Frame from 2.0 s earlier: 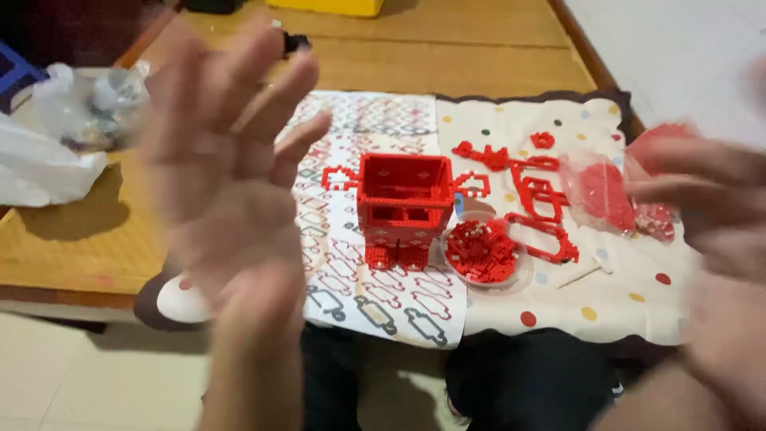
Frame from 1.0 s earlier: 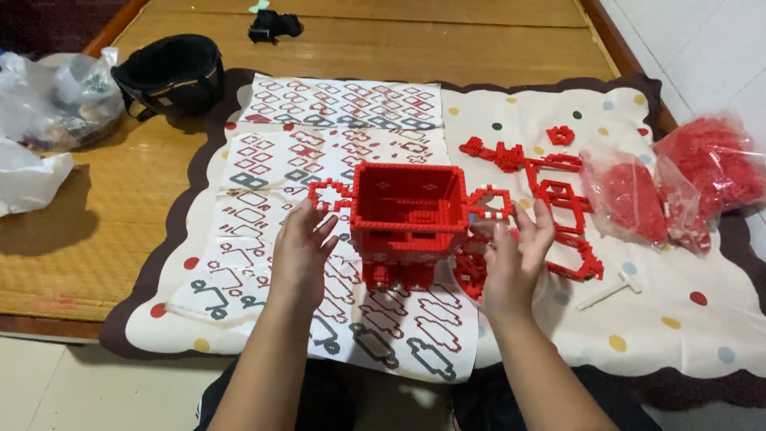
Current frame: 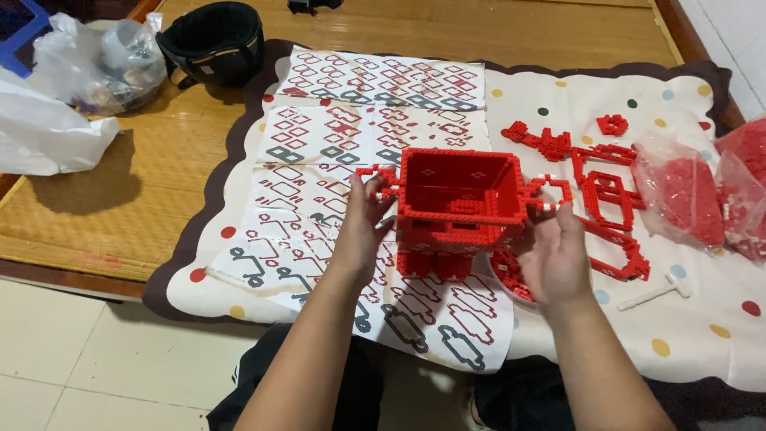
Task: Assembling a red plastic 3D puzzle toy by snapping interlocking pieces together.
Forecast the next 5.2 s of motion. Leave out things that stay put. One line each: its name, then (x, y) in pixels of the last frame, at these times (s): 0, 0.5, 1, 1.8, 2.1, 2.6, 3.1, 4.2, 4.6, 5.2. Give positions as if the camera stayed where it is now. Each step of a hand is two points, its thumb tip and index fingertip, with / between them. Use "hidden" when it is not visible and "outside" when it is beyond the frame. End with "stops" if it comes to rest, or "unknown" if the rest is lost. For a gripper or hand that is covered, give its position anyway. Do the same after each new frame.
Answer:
red brick box model with handles: (455, 210) (461, 214) (459, 213) (459, 215) (459, 214) (456, 214) (461, 218) (462, 226) (459, 216) (462, 212)
left hand: (349, 171)/(387, 173) (364, 177)/(403, 171) (367, 177)/(385, 179) (431, 205)/(405, 185) (419, 193)/(403, 182) (426, 189)/(399, 171) (427, 187)/(399, 163) (409, 200)/(403, 177) (404, 194)/(395, 170) (485, 235)/(420, 157)
right hand: (570, 199)/(515, 181) (576, 205)/(512, 188) (571, 195)/(557, 196) (507, 204)/(532, 192) (527, 214)/(534, 198) (511, 215)/(509, 208) (527, 206)/(508, 175) (527, 209)/(522, 185) (486, 258)/(498, 220) (485, 212)/(524, 152)

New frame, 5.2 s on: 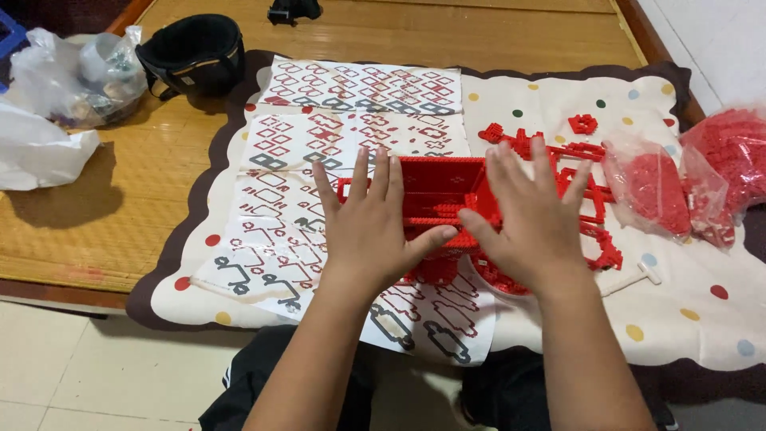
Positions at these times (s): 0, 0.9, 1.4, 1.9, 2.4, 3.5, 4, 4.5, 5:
red brick box model with handles: (436, 210) (437, 206) (434, 199) (433, 217) (441, 216) (462, 200) (472, 154) (496, 138) (504, 148)
printed paper instruction sheet: (323, 198) (323, 198) (323, 198) (323, 198) (323, 198) (344, 199) (335, 174) (336, 178) (340, 179)
left hand: (457, 229)/(394, 158) (484, 249)/(432, 161) (483, 260)/(433, 172) (317, 173)/(334, 186) (387, 253)/(392, 226) (423, 341)/(389, 311) (400, 297)/(368, 272) (392, 230)/(365, 198) (391, 226)/(365, 193)
right hand: (456, 208)/(492, 151) (429, 209)/(439, 166) (431, 218)/(433, 175) (573, 178)/(550, 191) (484, 262)/(495, 194) (468, 247)/(476, 202) (468, 206)/(481, 168) (485, 197)/(504, 148) (495, 206)/(505, 164)

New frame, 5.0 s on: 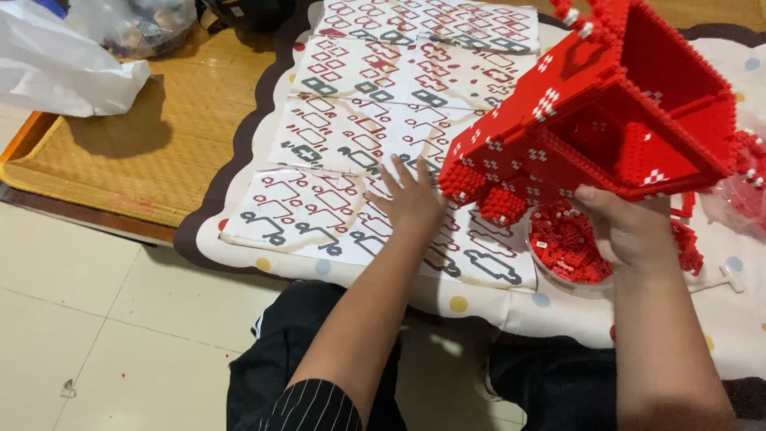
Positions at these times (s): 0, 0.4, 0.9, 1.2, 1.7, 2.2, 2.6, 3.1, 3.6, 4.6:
red brick box model with handles: (604, 120) (578, 125) (509, 154) (513, 153) (513, 153) (515, 153) (512, 150) (520, 151) (519, 163) (521, 170)
left hand: (444, 195)/(419, 156) (475, 287)/(430, 239) (467, 307)/(433, 251) (467, 311)/(429, 254) (485, 317)/(442, 253) (460, 271)/(438, 262) (464, 212)/(409, 164) (492, 223)/(436, 166) (490, 233)/(438, 181) (527, 293)/(463, 238)
right hand: (578, 189)/(599, 139) (558, 189)/(590, 136) (505, 203)/(530, 161) (509, 205)/(538, 169) (520, 197)/(540, 160) (523, 197)/(540, 177) (519, 188)/(525, 187) (526, 189)/(540, 169) (527, 204)/(529, 191) (530, 209)/(531, 205)

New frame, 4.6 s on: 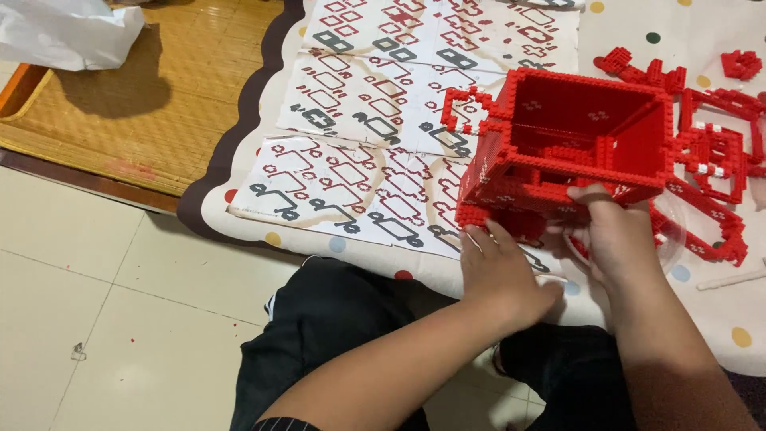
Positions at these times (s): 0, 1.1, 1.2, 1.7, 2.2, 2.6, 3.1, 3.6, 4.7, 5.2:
red brick box model with handles: (572, 150) (576, 152) (580, 155) (591, 177) stops
long red brick frame with white flowers: (706, 221) (706, 221) (706, 221) (706, 221) (706, 221) (706, 221) (706, 221) (703, 235) outside (708, 106)
small red brick rectangular frame: (718, 165) (718, 165) (718, 165) (718, 165) (718, 165) (718, 165) (752, 186) (755, 197) (755, 197) hidden
left hand: (562, 285)/(491, 221) (495, 299)/(464, 252) (497, 297)/(463, 251) (483, 232)/(441, 233) (381, 81)/(437, 96) (384, 86)/(452, 85) (397, 98)/(459, 100) (398, 99)/(457, 103) (376, 85)/(439, 77) (437, 49)/(459, 34)
right hand: (572, 194)/(573, 189) (560, 196)/(571, 226) (561, 215)/(586, 236) (702, 176)/(683, 178) outside (715, 211)/(727, 186) (698, 219)/(731, 192) (713, 260)/(747, 266) outside outside

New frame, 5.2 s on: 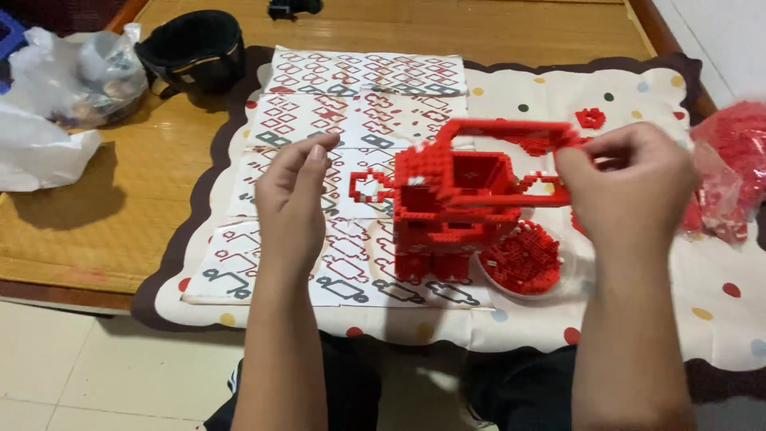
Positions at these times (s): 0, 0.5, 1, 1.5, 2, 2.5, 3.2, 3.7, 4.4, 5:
long red brick frame with white flowers: (503, 163) (452, 177) (457, 183) (464, 182) (462, 167) (457, 164) (478, 164) (482, 161) (466, 176) (462, 179)
left hand: (319, 150)/(337, 137) (358, 168)/(361, 154) (384, 187)/(388, 169) (388, 192)/(389, 169) (376, 177)/(377, 163) (363, 168)/(368, 157) (375, 186)/(381, 165) (386, 200)/(382, 166) (383, 175)/(395, 190) (367, 165)/(395, 193)
right hand: (572, 162)/(578, 156) (516, 166)/(529, 174) (517, 154)/(529, 179) (533, 201)/(529, 161) (535, 178)/(529, 153) (534, 174)/(528, 150) (551, 174)/(567, 160) (544, 163)/(572, 150) (558, 152)/(550, 128) (558, 150)/(545, 136)

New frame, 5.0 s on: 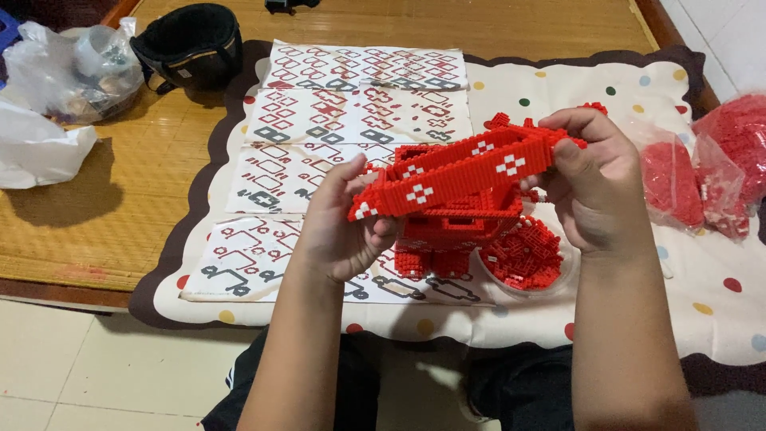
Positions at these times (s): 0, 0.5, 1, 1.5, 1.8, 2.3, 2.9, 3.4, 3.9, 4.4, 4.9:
long red brick frame with white flowers: (461, 172) (406, 105) (450, 179) (455, 165) (477, 137) (507, 145) (466, 152) (462, 177) stops
left hand: (365, 159)/(393, 187) (454, 194)/(417, 134) (375, 156)/(412, 179) (365, 148)/(408, 166) (357, 149)/(446, 184) (340, 150)/(365, 132) (378, 163)/(371, 146) (393, 181)/(401, 164) (391, 185)/(391, 162) (365, 196)/(370, 145) (368, 183)/(381, 152)
right hand: (560, 143)/(547, 129) (483, 162)/(464, 151) (507, 161)/(498, 179) (564, 165)/(489, 145) (566, 123)/(509, 157) (594, 149)/(555, 127) (513, 190)/(541, 109) (503, 209)/(518, 155) (511, 220)/(523, 154) (524, 226)/(524, 144) (529, 220)/(527, 146)

